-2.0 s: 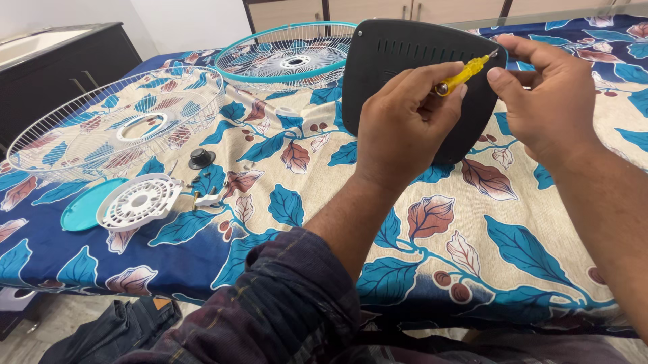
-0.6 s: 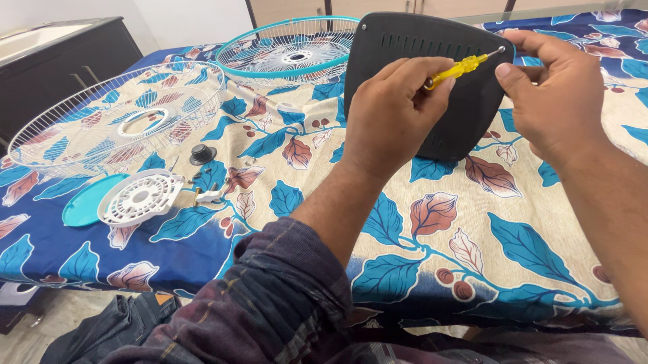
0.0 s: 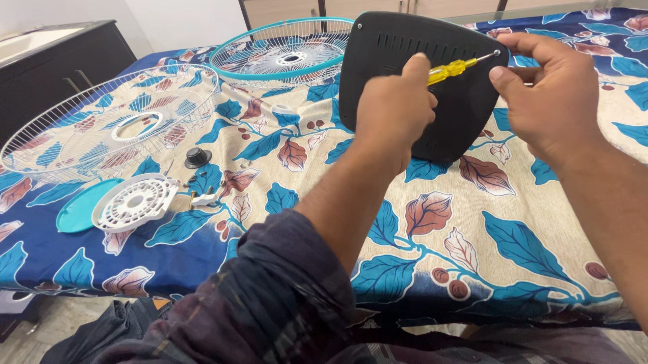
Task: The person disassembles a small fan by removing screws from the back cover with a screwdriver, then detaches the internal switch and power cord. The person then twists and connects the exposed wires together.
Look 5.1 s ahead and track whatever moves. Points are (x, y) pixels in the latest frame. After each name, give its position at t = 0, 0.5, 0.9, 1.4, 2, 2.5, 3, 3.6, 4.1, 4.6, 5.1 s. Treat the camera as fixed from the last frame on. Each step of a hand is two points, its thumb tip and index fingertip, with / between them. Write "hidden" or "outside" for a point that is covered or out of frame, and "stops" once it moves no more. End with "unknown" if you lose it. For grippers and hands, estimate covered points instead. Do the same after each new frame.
yellow screwdriver: (454, 69) (455, 90) (468, 82) (483, 72) (480, 78) (485, 76) (431, 79) (338, 124) (337, 125) (340, 125) (359, 131)
left hand: (421, 57)/(433, 99) (429, 98)/(442, 117) (479, 72)/(453, 80) (486, 97)/(483, 98) (475, 52)/(478, 88) (469, 81)/(453, 80) (406, 87)/(411, 95) (327, 124)/(332, 122) (327, 126)/(331, 123) (329, 126)/(333, 124) (359, 141)/(349, 135)
right hand: (493, 73)/(496, 38) (490, 65)/(498, 58) (492, 56)/(498, 53) (491, 69)/(512, 44) (503, 63)/(507, 63) (495, 62)/(514, 54) (505, 71)/(514, 70) (507, 61)/(512, 63) (508, 58)/(512, 58) (505, 62)/(508, 59) (488, 52)/(490, 63)

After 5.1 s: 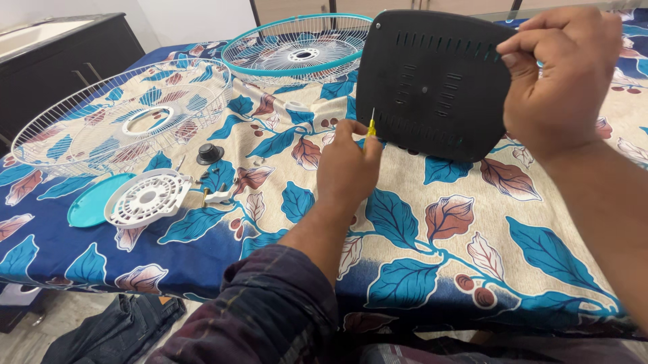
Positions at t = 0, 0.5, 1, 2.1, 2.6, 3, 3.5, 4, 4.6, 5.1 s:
yellow screwdriver: (372, 129) (380, 160) (382, 170) (380, 168) (463, 104) (471, 134) (533, 104) (464, 120) (421, 86) (425, 89)
black vented base cover: (436, 87) (436, 87) (436, 87) (436, 87) (436, 87) (437, 85) (510, 86) (509, 86) (509, 86) (505, 78)
fan body with teal base and white motor: hidden hidden hidden hidden hidden hidden (405, 50) (413, 10) stops
left hand: (372, 140)/(361, 134) (398, 162)/(390, 148) (402, 157)/(398, 152) (241, 147)/(241, 146) (344, 90)/(332, 99) (380, 110)/(344, 96) (413, 157)/(401, 153) (407, 155)/(398, 152) (413, 59)/(415, 10) (421, 59)/(432, 15)
right hand: (512, 50)/(513, 61) (404, 157)/(402, 155) (404, 159)/(404, 156) (398, 177)/(390, 156) (456, 118)/(439, 125) (461, 141)/(450, 144) (506, 112)/(511, 119) (452, 124)/(452, 121) (428, 73)/(407, 83) (427, 77)/(414, 91)

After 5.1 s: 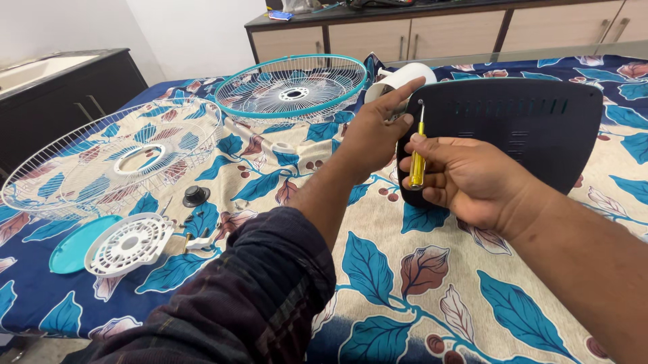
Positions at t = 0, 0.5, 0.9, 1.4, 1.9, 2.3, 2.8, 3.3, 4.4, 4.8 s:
yellow screwdriver: (418, 150) (426, 151) (439, 147) (436, 148) (425, 131) (431, 140) (425, 133) (438, 139) stops
small silver screw: (420, 101) (418, 105) (421, 109) (418, 110) (416, 112) (418, 116) (410, 116) (425, 113) stops
left hand: (413, 119)/(423, 79) (412, 120)/(424, 80) (410, 123)/(425, 86) (446, 176)/(412, 96) (431, 154)/(408, 95) (439, 165)/(412, 98) (435, 156)/(404, 98) (443, 165)/(416, 94) stops
right hand: (419, 139)/(407, 150) (424, 133)/(421, 149) (419, 127)/(435, 143) (418, 112)/(426, 138) (440, 127)/(416, 136) (427, 122)/(431, 137) (437, 121)/(415, 135) (425, 121)/(442, 133) (436, 114)/(438, 130) (429, 113)/(434, 127)

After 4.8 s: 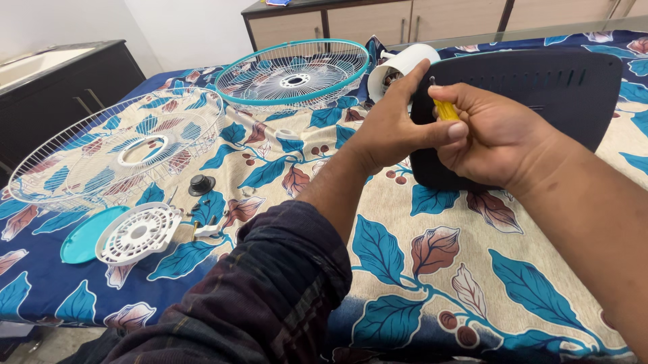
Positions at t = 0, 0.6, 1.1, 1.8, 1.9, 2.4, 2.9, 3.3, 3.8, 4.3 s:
yellow screwdriver: (444, 107) (445, 110) (436, 101) (448, 103) (446, 102) (456, 107) (454, 104) (452, 106) (457, 117) (502, 134)
left hand: (456, 132)/(421, 65) (456, 135)/(417, 67) (452, 127)/(424, 63) (458, 124)/(423, 70) (456, 124)/(421, 68) (464, 128)/(424, 66) (466, 134)/(422, 66) (464, 135)/(423, 69) (471, 154)/(423, 67) (445, 89)/(443, 59)
right hand: (437, 82)/(443, 96) (444, 86)/(444, 102) (444, 79)/(436, 97) (458, 76)/(431, 101) (455, 83)/(430, 102) (449, 72)/(449, 102) (461, 69)/(437, 96) (468, 69)/(433, 100) (449, 88)/(441, 107) (488, 152)/(485, 150)

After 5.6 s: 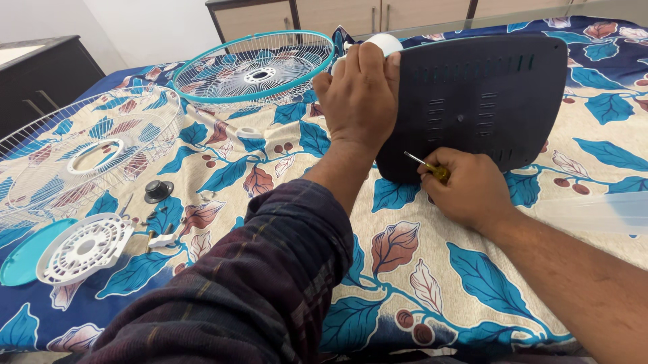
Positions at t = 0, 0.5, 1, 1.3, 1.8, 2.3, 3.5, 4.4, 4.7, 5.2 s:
yellow screwdriver: (429, 168) (433, 169) (419, 190) (339, 214) (212, 187) (208, 199) (240, 210) stops
black vented base cover: (469, 111) (459, 114) (459, 114) (459, 114) (459, 114) (459, 114) (459, 114) (430, 109) (433, 112) (445, 126)
left hand: (395, 54)/(378, 61) (359, 57)/(357, 73) (265, 167)/(258, 164) (170, 199)/(169, 190) (184, 211)/(165, 176) (176, 214)/(172, 176) (181, 200)/(173, 179) (359, 136)/(347, 132) (377, 152)/(340, 147) (382, 148)/(355, 130)
right hand: (423, 175)/(423, 170) (423, 176)/(425, 170) (401, 209)/(410, 195) (323, 243)/(336, 223) (215, 202)/(207, 188) (208, 207)/(196, 197) (298, 204)/(287, 180) (465, 146)/(512, 133) (446, 159)/(511, 132) (464, 158)/(530, 116)

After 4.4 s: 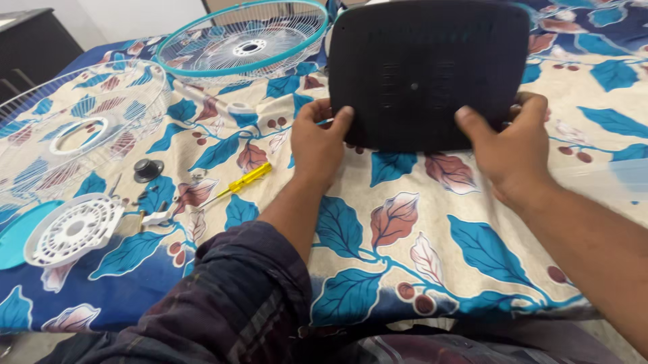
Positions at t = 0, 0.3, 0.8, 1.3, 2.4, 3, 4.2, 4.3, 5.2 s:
yellow screwdriver: (241, 183) (241, 183) (241, 183) (241, 183) (241, 183) (241, 183) (241, 183) (241, 183) (294, 158)
black vented base cover: (425, 79) (428, 82) (439, 95) (411, 99) (177, 146) (136, 149) (200, 126) (211, 133) (210, 129)
left hand: (352, 108)/(339, 105) (371, 124)/(333, 121) (376, 116)/(347, 100) (277, 124)/(281, 95) (105, 158)/(128, 155) (56, 155)/(75, 153) (156, 123)/(164, 131) (157, 128)/(152, 128) (219, 107)/(225, 108)
right hand: (462, 115)/(510, 100) (442, 130)/(508, 99) (461, 127)/(530, 79) (450, 132)/(502, 85) (251, 181)/(262, 145) (274, 135)/(279, 109) (236, 127)/(239, 112) (237, 133)/(238, 116) (288, 171)/(292, 157)

